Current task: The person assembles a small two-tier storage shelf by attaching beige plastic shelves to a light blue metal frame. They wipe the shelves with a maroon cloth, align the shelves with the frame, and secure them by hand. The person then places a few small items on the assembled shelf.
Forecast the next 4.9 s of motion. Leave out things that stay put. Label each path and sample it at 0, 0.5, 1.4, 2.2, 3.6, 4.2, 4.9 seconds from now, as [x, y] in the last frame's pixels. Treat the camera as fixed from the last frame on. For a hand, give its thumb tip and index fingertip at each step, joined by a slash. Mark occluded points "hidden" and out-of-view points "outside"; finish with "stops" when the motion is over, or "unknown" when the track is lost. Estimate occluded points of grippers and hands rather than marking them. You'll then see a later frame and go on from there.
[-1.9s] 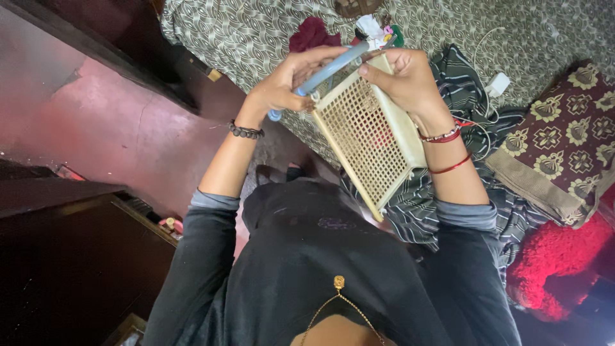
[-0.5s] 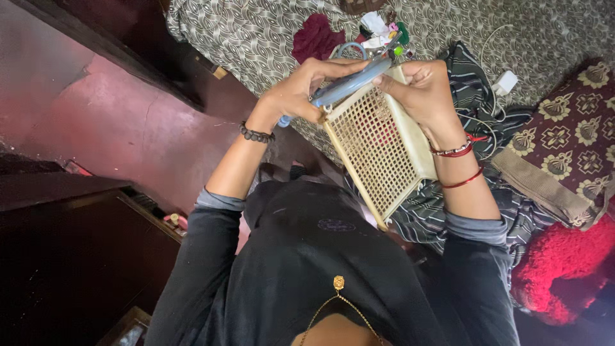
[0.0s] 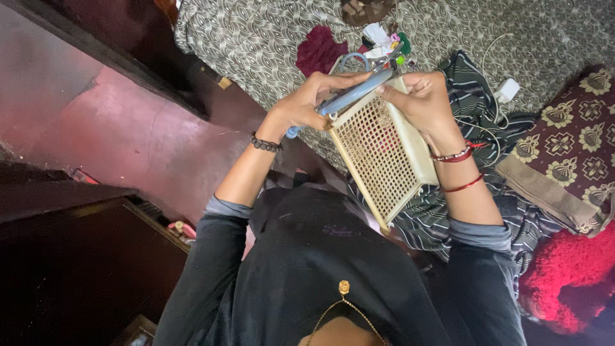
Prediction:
light blue arched side frame: [346, 99] [350, 101] [388, 81] [392, 92] [401, 89] [331, 85] [307, 99]
beige perforated plastic shelf: [382, 152] [390, 155] [422, 99] [399, 115] [434, 131] [385, 97] [362, 101]
light blue arched side frame: [353, 65] [353, 65] [353, 65] [353, 65] [353, 65] [353, 65] [424, 94]
left hand: [330, 130]/[369, 82] [333, 132]/[371, 84] [375, 101]/[383, 78] [368, 112]/[384, 93] [389, 110]/[390, 107] [347, 94]/[346, 98] [319, 109]/[318, 101]
right hand: [380, 90]/[378, 89] [386, 93]/[382, 90] [397, 117]/[418, 105] [389, 118]/[400, 117] [455, 165]/[456, 151] [406, 137]/[402, 136] [398, 116]/[411, 105]

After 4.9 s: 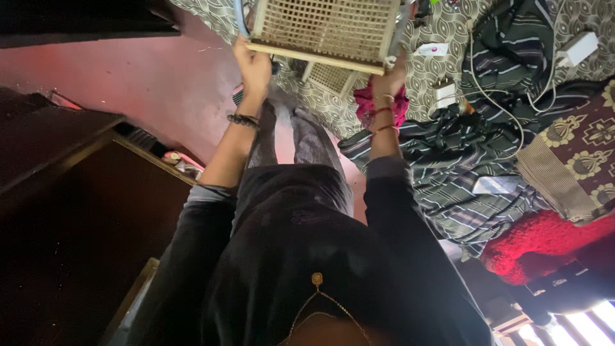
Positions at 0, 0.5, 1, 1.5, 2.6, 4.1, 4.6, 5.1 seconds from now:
light blue arched side frame: [245, 21] [249, 29] [268, 36] [309, 36] [283, 33] [262, 35] [270, 38] [267, 48]
beige perforated plastic shelf: [325, 27] [324, 23] [336, 8] [327, 7] [317, 9] [293, 9] [304, 16] [396, 65]
beige perforated plastic shelf: [330, 77] [327, 76] [337, 57] [400, 109] [371, 154] [375, 156] [390, 174] [399, 183]
light blue arched side frame: [402, 29] [410, 51] [410, 51] [410, 51] [410, 51] [410, 51] [410, 51] hidden
left hand: [263, 38]/[262, 25] [266, 38]/[270, 39] [283, 50]/[277, 19] [305, 55]/[308, 16] [296, 55]/[298, 7] [278, 61]/[275, 3] [282, 62]/[281, 13] [293, 81]/[295, 33]
right hand: [380, 47]/[401, 31] [343, 69]/[369, 62] [339, 83]/[349, 81] [368, 132]/[394, 109] [321, 130]/[357, 121] [326, 136]/[341, 123] [334, 151]/[350, 130] [352, 159]/[374, 144]

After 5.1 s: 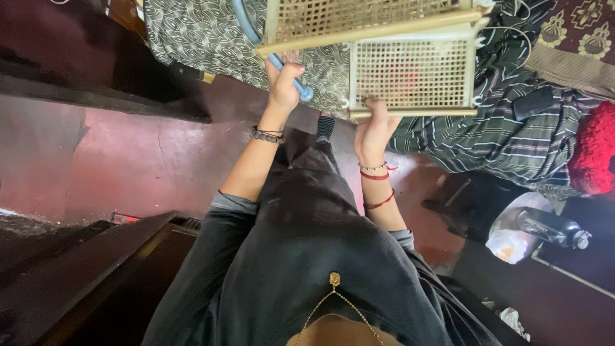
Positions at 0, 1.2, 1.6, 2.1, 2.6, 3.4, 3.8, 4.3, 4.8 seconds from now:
light blue arched side frame: [269, 53] [299, 53] [313, 56] [324, 54] [298, 47] [307, 53] [303, 44] [304, 45] [314, 48]
beige perforated plastic shelf: [370, 14] [410, 25] [416, 32] [419, 46] [410, 20] [418, 27] [400, 41] [393, 52] [404, 69]
beige perforated plastic shelf: [413, 75] [404, 75] [394, 81] [388, 93] [393, 76] [394, 82] [364, 98] [336, 106] [349, 114]
left hand: [297, 69]/[285, 33] [320, 75]/[312, 40] [328, 78]/[318, 27] [336, 86]/[336, 23] [320, 72]/[313, 33] [330, 76]/[314, 20] [314, 72]/[309, 15] [302, 73]/[306, 21] [317, 81]/[336, 31]
right hand: [370, 102]/[384, 83] [356, 78]/[369, 69] [370, 81]/[386, 68] [361, 86]/[366, 75] [358, 82]/[361, 72] [353, 83]/[352, 75] [340, 99]/[326, 88] [425, 75]/[423, 55] [369, 49]/[366, 31]

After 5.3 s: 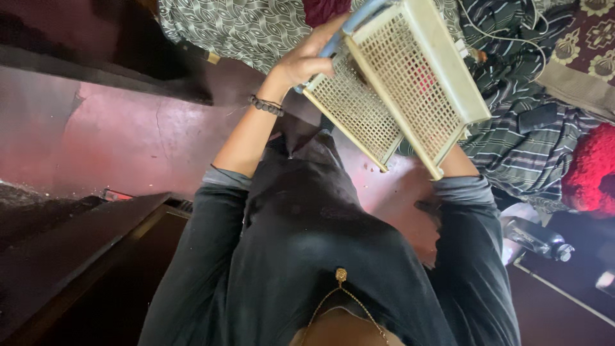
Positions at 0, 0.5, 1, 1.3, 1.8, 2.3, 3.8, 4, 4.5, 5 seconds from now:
light blue arched side frame: [336, 41] [323, 35] [311, 32] [317, 39] [316, 42] [362, 26] [378, 39] [376, 31] [369, 37] [368, 46]
beige perforated plastic shelf: [418, 82] [420, 71] [426, 37] [426, 62] [416, 66] [425, 81] [393, 5] outside [374, 4] [374, 11]
beige perforated plastic shelf: [354, 111] [358, 112] [359, 111] [366, 113] [355, 114] [363, 99] [398, 58] [398, 50] [402, 47] [399, 55]
light blue arched side frame: hidden hidden hidden hidden hidden hidden [425, 4] [425, 4] [416, 3] outside
left hand: [329, 74]/[355, 17] [327, 67]/[349, 10] [320, 62]/[333, 2] [318, 69]/[334, 12] [318, 71]/[341, 17] [345, 45]/[331, 11] [385, 26]/[374, 1] [378, 6]/outside [354, 23]/[356, 14] [364, 26]/[362, 15]
right hand: [390, 40]/[386, 23] [389, 40]/[383, 25] [392, 45]/[384, 31] [407, 43]/[396, 30] [396, 36]/[385, 23] [420, 45]/[406, 36] [424, 48]/[425, 45] [437, 34]/[434, 31] [415, 30]/[418, 24] [490, 26]/[504, 10]

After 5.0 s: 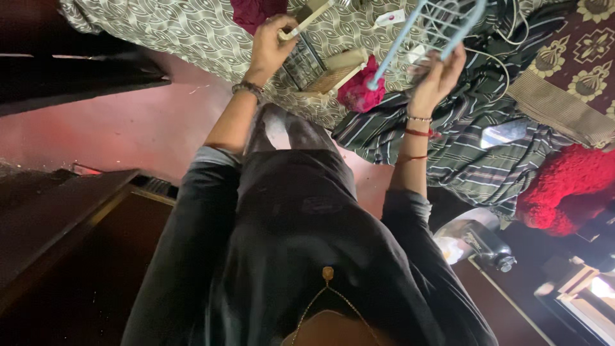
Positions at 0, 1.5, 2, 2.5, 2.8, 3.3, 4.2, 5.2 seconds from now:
light blue arched side frame: [302, 61] [285, 71] [283, 69] [284, 69] [282, 70] [286, 75] [285, 73] [289, 79]
beige perforated plastic shelf: [307, 19] [294, 29] [296, 28] [295, 29] [293, 29] [294, 36] [297, 36] [291, 45]
beige perforated plastic shelf: [336, 74] [311, 88] [311, 87] [310, 87] [309, 87] [311, 89] [311, 87] [321, 91]
light blue arched side frame: [432, 29] [295, 48] [296, 49] [292, 52] [292, 53] [288, 53] [291, 49] [282, 56]
left hand: [296, 36]/[294, 23] [286, 44]/[287, 32] [287, 47]/[287, 37] [287, 44]/[286, 39] [287, 45]/[286, 38] [285, 50]/[285, 41] [285, 52]/[287, 47] [281, 60]/[283, 53]
right hand: [433, 55]/[449, 39] [311, 57]/[330, 17] [295, 67]/[321, 12] [285, 71]/[324, 13] [284, 74]/[322, 12] [284, 78]/[319, 16] [289, 83]/[316, 13] [294, 67]/[322, 19]

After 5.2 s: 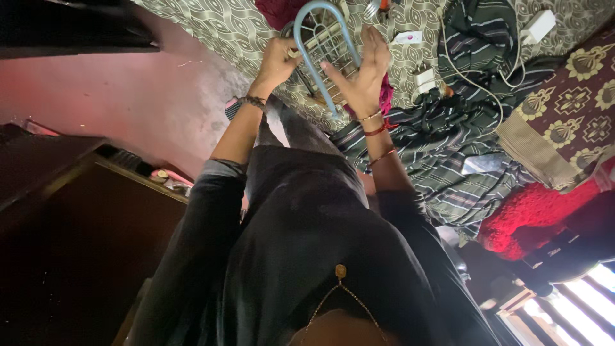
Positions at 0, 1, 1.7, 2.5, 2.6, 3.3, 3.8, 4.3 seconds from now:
light blue arched side frame: [307, 75] [302, 72] [305, 75] [307, 59] [308, 59] [307, 60] [304, 60] [302, 59]
beige perforated plastic shelf: [317, 42] [318, 36] [309, 45] [299, 33] [301, 33] [305, 35] [302, 35] [301, 33]
beige perforated plastic shelf: [336, 94] [349, 86] [343, 90] [346, 78] [346, 78] [344, 78] [340, 77] [340, 74]
left hand: [303, 55]/[307, 48] [307, 52]/[303, 50] [297, 64]/[275, 45] [326, 99]/[325, 95] stops
right hand: [322, 65]/[363, 26] [305, 70]/[302, 51] [370, 83]/[378, 70] [375, 76]/[375, 66] [376, 76]/[377, 67] [380, 72]/[382, 68] [383, 68]/[376, 69] [381, 67]/[378, 66]

